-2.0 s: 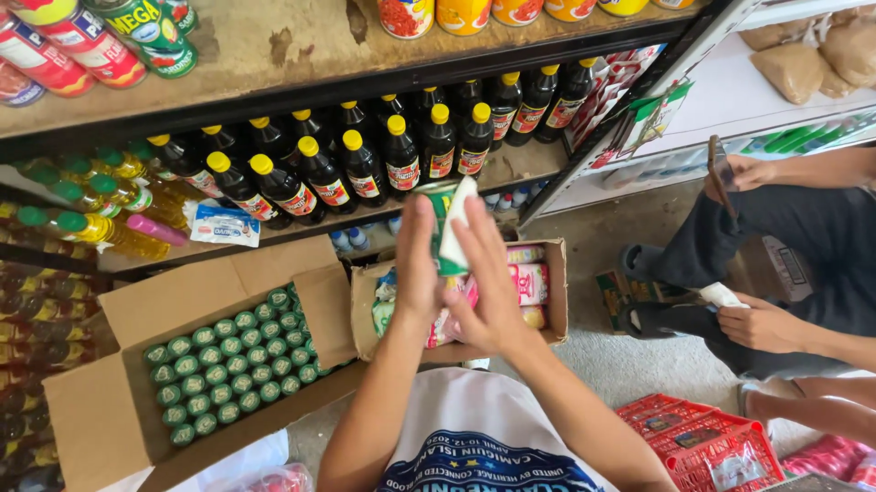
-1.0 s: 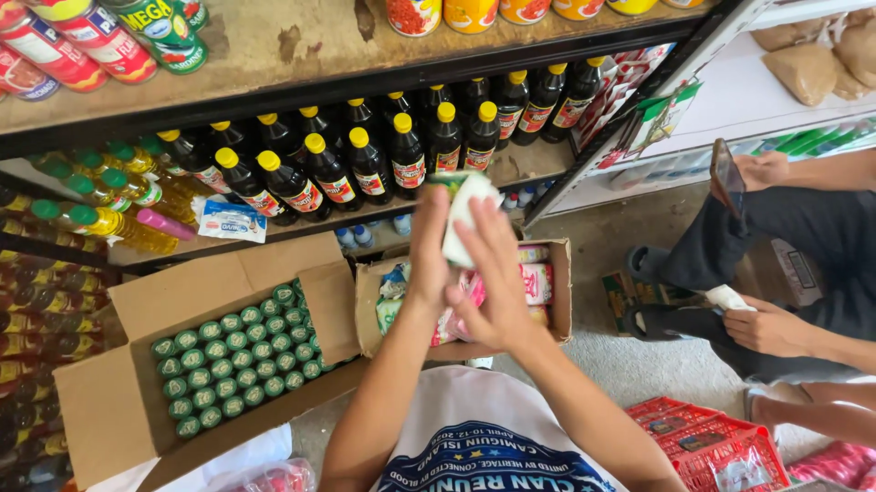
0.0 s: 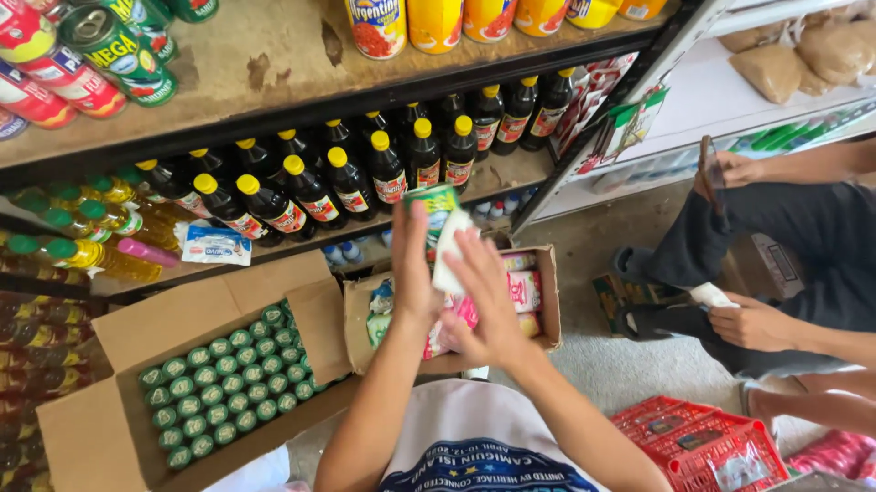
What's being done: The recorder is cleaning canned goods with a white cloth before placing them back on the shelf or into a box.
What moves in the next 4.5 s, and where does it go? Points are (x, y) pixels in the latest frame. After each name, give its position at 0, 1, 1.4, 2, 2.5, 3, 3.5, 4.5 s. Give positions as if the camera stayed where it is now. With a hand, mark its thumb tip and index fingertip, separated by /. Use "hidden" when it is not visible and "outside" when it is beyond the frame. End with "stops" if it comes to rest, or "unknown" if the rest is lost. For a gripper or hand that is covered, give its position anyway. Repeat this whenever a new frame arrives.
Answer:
green Mega sardine can: (435, 230) (449, 232) (432, 238) (389, 230) (390, 229) (425, 239) (403, 245) (420, 255)
white cloth: (450, 251) (460, 245) (456, 252) (417, 244) (415, 243) (447, 255) (416, 267) (425, 245)
left hand: (420, 203)/(417, 190) (437, 211)/(446, 196) (457, 232)/(437, 206) (413, 223)/(391, 200) (412, 228)/(388, 204) (447, 231)/(421, 211) (400, 219)/(394, 209) (410, 227)/(411, 209)
right hand: (444, 318)/(447, 255) (446, 312)/(452, 249) (604, 220)/(591, 192) (682, 265)/(697, 238) (691, 269)/(687, 248) (474, 270)/(478, 216) (410, 312)/(413, 242) (419, 301)/(430, 218)

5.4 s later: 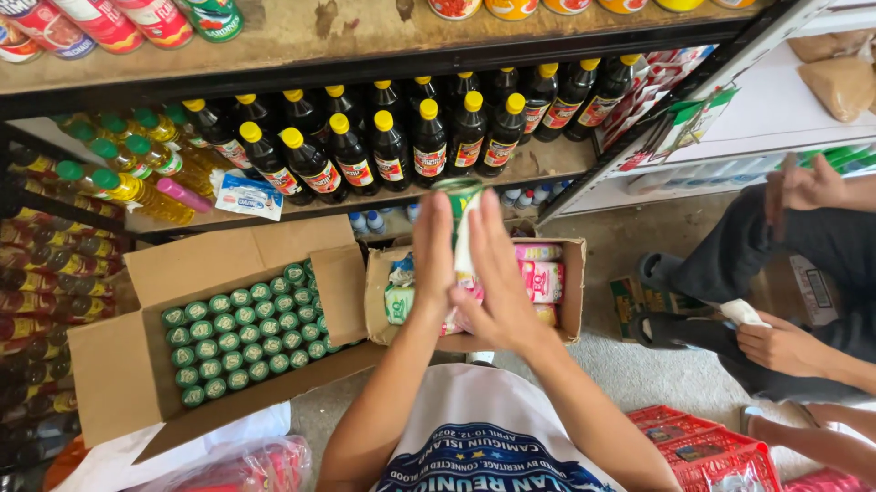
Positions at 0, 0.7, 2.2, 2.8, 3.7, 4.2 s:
green Mega sardine can: (458, 219) (478, 208) (324, 241) (381, 219) (527, 228) (527, 211)
white cloth: (465, 238) (488, 243) (343, 247) (371, 260) (547, 251) (528, 243)
left hand: (455, 194)/(455, 195) (474, 196)/(481, 178) (288, 229)/(342, 209) (352, 205)/(404, 205) (509, 205)/(554, 222) (510, 188)/(551, 207)
right hand: (452, 295)/(473, 214) (474, 296)/(499, 212) (353, 258)/(336, 252) (380, 266)/(367, 268) (550, 263)/(540, 260) (541, 250)/(531, 247)

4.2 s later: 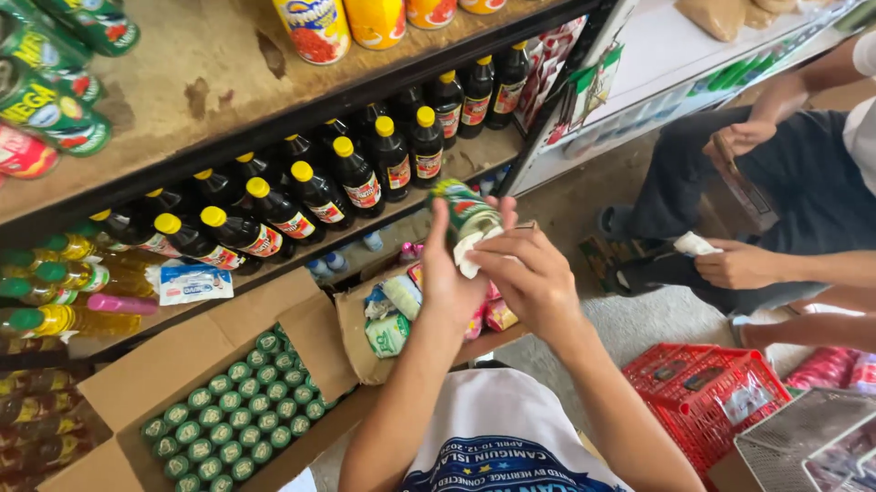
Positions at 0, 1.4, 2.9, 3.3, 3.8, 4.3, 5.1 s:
green Mega sardine can: (467, 216) (437, 208) (452, 249) (436, 253) (447, 264) (423, 245) (414, 229)
white cloth: (472, 251) (438, 245) (479, 230) (476, 255) (469, 260) (441, 269) (434, 235)
left hand: (442, 200)/(489, 205) (410, 201)/(455, 199) (500, 271)/(450, 203) (479, 243)/(439, 217) (474, 241)/(453, 223) (450, 231)/(423, 215) (433, 215)/(406, 196)
right hand: (486, 255)/(476, 254) (453, 251)/(442, 246) (496, 243)/(477, 227) (493, 274)/(471, 264) (472, 293)/(446, 271) (460, 295)/(432, 275) (450, 251)/(422, 224)

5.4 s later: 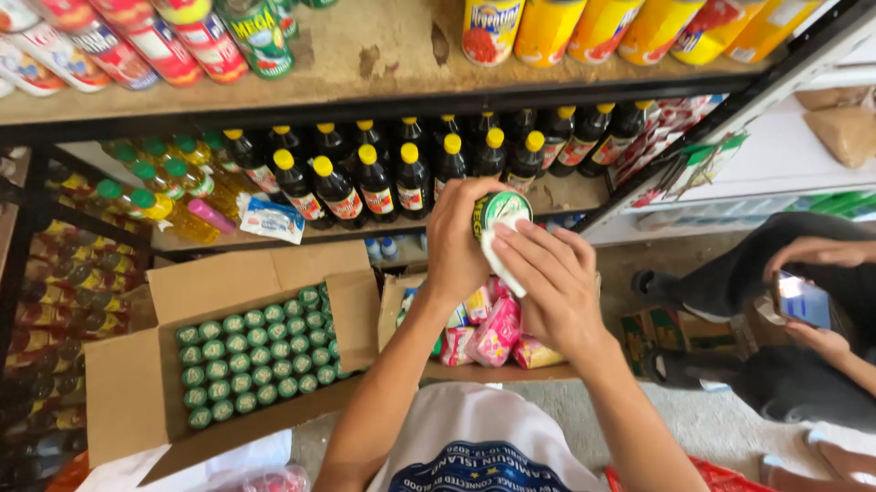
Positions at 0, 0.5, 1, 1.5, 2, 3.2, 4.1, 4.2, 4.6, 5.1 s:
green Mega sardine can: (500, 217) (505, 232) (518, 245) (514, 248) (483, 247) (460, 233) (495, 219) (488, 206) (472, 225) (473, 230)
white cloth: (502, 253) (551, 243) (531, 259) (546, 242) (507, 243) (486, 221) (512, 231) (500, 229) (478, 240) (477, 247)
left hand: (516, 215)/(504, 189) (526, 251)/(512, 205) (550, 270)/(525, 218) (547, 264)/(518, 219) (515, 250)/(486, 221) (496, 230)/(462, 209) (508, 208)/(483, 192) (485, 193)/(472, 181) (476, 213)/(471, 204) (477, 206)/(480, 195)
right hand: (518, 271)/(496, 237) (562, 249)/(541, 221) (575, 267)/(565, 239) (557, 272)/(554, 242) (672, 289)/(688, 269) (778, 347)/(778, 323) (498, 285)/(515, 227) (479, 292)/(494, 234) (455, 298)/(481, 233) (454, 294)/(486, 230)

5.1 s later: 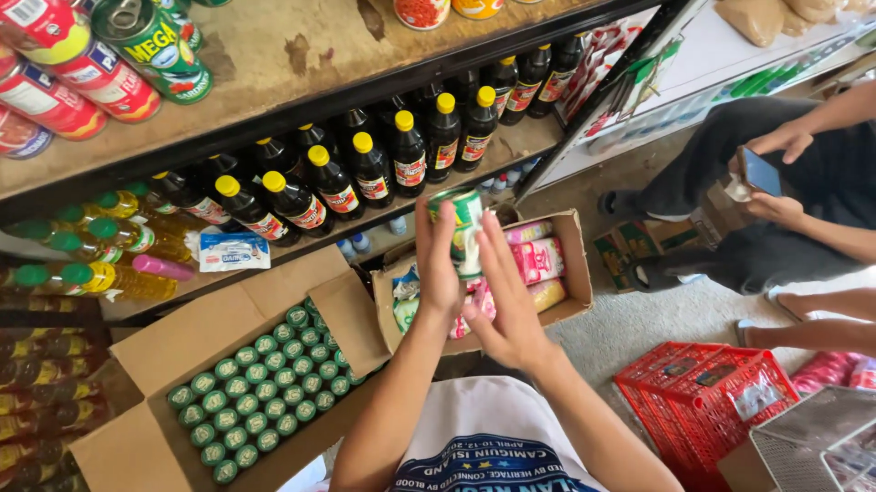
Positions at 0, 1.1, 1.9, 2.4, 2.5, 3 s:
green Mega sardine can: (460, 232) (487, 217) (462, 214) (509, 226) (523, 233) (532, 234)
white cloth: (472, 251) (494, 209) (453, 239) (526, 210) (541, 200) (543, 207)
left hand: (456, 206)/(452, 190) (480, 194)/(483, 179) (441, 208)/(439, 184) (497, 212)/(489, 189) (504, 214)/(509, 185) (529, 219)/(517, 187)
right hand: (462, 307)/(476, 231) (487, 270)/(493, 197) (471, 295)/(465, 219) (514, 286)/(527, 201) (521, 284)/(542, 194) (530, 284)/(546, 199)

